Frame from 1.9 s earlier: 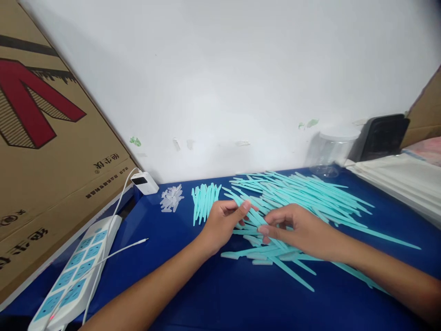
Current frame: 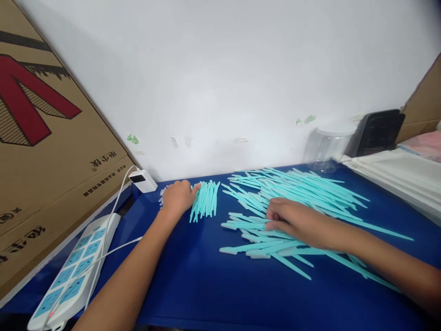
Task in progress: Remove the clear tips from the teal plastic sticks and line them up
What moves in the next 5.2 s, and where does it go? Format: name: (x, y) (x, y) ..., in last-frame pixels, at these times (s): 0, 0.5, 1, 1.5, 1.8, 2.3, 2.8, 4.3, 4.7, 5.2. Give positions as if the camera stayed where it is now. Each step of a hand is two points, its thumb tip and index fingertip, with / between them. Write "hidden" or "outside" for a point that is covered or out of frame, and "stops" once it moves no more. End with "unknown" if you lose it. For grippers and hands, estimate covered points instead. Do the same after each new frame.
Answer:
second bunch of teal sticks: hidden (261, 209) (259, 203) (255, 212) (255, 216) (261, 212) (274, 185) (278, 187) (279, 187) (259, 192)
left hand: (200, 183)/(189, 194) (237, 201)/(223, 213) (236, 200)/(223, 210) (245, 208)/(231, 218) (249, 212)/(233, 222) (245, 207)/(227, 217) (221, 182)/(209, 197) (176, 184)/(169, 191) (173, 177)/(165, 185) (244, 196)/(251, 199)
right hand: (263, 222)/(279, 228) (265, 208)/(275, 212) (263, 203)/(270, 210) (259, 210)/(260, 218) (259, 213)/(257, 223) (260, 221)/(275, 230) (272, 185)/(286, 201) (266, 194)/(279, 206) (267, 192)/(278, 205) (263, 200)/(265, 208)

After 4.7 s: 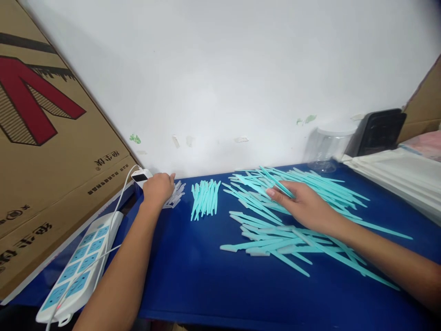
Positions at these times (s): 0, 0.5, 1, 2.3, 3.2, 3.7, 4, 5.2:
second bunch of teal sticks: (278, 186) (259, 191) (261, 213) (196, 193) (201, 197) hidden hidden hidden
left hand: (175, 176)/(166, 184) (244, 195)/(251, 198) (261, 209)/(278, 210) (199, 184)/(193, 188) (202, 188)/(193, 198) (205, 184)/(194, 192) (222, 191)/(222, 189) (239, 199)/(231, 209)
right hand: (266, 190)/(277, 203) (262, 198)/(265, 206) (259, 213)/(268, 241) (258, 210)/(259, 234) (264, 208)/(268, 205) (265, 209)/(268, 206) (268, 207)/(271, 206) (262, 207)/(258, 206)

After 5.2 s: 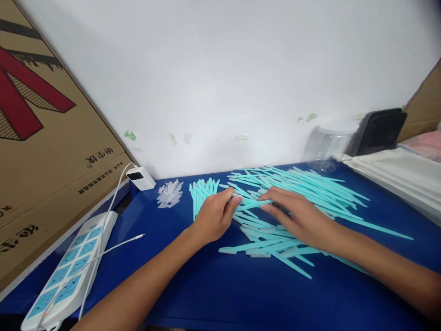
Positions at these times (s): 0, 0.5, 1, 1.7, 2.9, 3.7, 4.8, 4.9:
third bunch of teal sticks: (256, 203) (257, 202) (264, 189) (263, 201) (271, 186) (271, 179) (215, 197) (217, 201)
left hand: (241, 199)/(232, 210) (239, 196)/(225, 208) (203, 168)/(196, 183) (227, 186)/(216, 200) (172, 180)/(166, 187) (221, 183)/(222, 180) (220, 193)/(206, 206) (220, 201)/(205, 214)
right hand: (264, 208)/(259, 207) (264, 207)/(267, 219) (271, 192)/(283, 208) (267, 201)/(281, 216) (276, 183)/(281, 199) (279, 179)/(288, 201) (263, 207)/(260, 210) (264, 207)/(262, 212)

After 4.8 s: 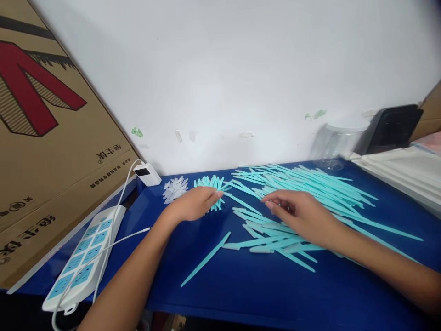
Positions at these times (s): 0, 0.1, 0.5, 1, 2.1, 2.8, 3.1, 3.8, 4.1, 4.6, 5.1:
third bunch of teal sticks: (219, 193) (222, 196) (201, 233) (206, 250) (206, 192) hidden hidden hidden hidden hidden hidden
single teal stick: (206, 259) (206, 259) (206, 259) (209, 269) hidden hidden hidden hidden hidden hidden hidden
fourth bunch of teal sticks: hidden hidden hidden hidden hidden hidden hidden (249, 188) (261, 192) (253, 199) (248, 214)
left hand: (224, 189)/(210, 201) (224, 197)/(209, 209) (208, 240)/(197, 244) (204, 259)/(198, 258) (204, 185)/(196, 192) (214, 187)/(203, 198) (218, 190)/(202, 193) (225, 197)/(208, 187) (229, 193)/(212, 180) (228, 192)/(225, 197) (230, 196)/(219, 213)
right hand: (267, 204)/(264, 207) (268, 203)/(266, 209) (267, 205)/(265, 212) (269, 202)/(265, 209) (271, 201)/(267, 209) (269, 203)/(268, 210) (264, 200)/(264, 203) (255, 197)/(258, 199) (261, 190)/(264, 191) (255, 203)/(261, 211) (248, 215)/(268, 226)

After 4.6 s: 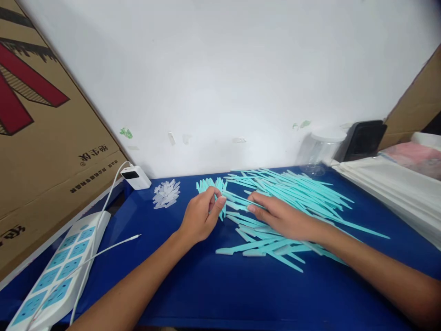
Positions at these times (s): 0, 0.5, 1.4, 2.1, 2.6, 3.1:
fourth bunch of teal sticks: (247, 204) (243, 219) (259, 195) (249, 201) (258, 190) (256, 192)
clear plastic tip: hidden hidden hidden (232, 201) (194, 179) hidden
left hand: (223, 197)/(220, 203) (226, 201)/(214, 219) (177, 181)/(170, 188) (228, 198)/(228, 212) (192, 178)/(188, 193) (187, 186)/(179, 184)
right hand: (250, 208)/(255, 216) (243, 221)/(261, 230) (257, 192)/(266, 208) (249, 204)/(260, 219) (257, 190)/(268, 203) (254, 192)/(260, 206)

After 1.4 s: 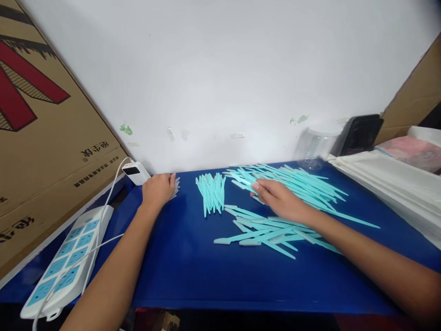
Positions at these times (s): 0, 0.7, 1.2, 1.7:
fourth bunch of teal sticks: (254, 188) (244, 194) (253, 184) (251, 186)
clear plastic tip: hidden (227, 194) (191, 174) hidden
left hand: (175, 176)/(169, 184) (224, 191)/(224, 205) (189, 172)/(185, 187) (185, 181)/(178, 179)
right hand: (252, 185)/(261, 200) (244, 196)/(254, 211) (252, 184)/(262, 195) (249, 186)/(255, 199)

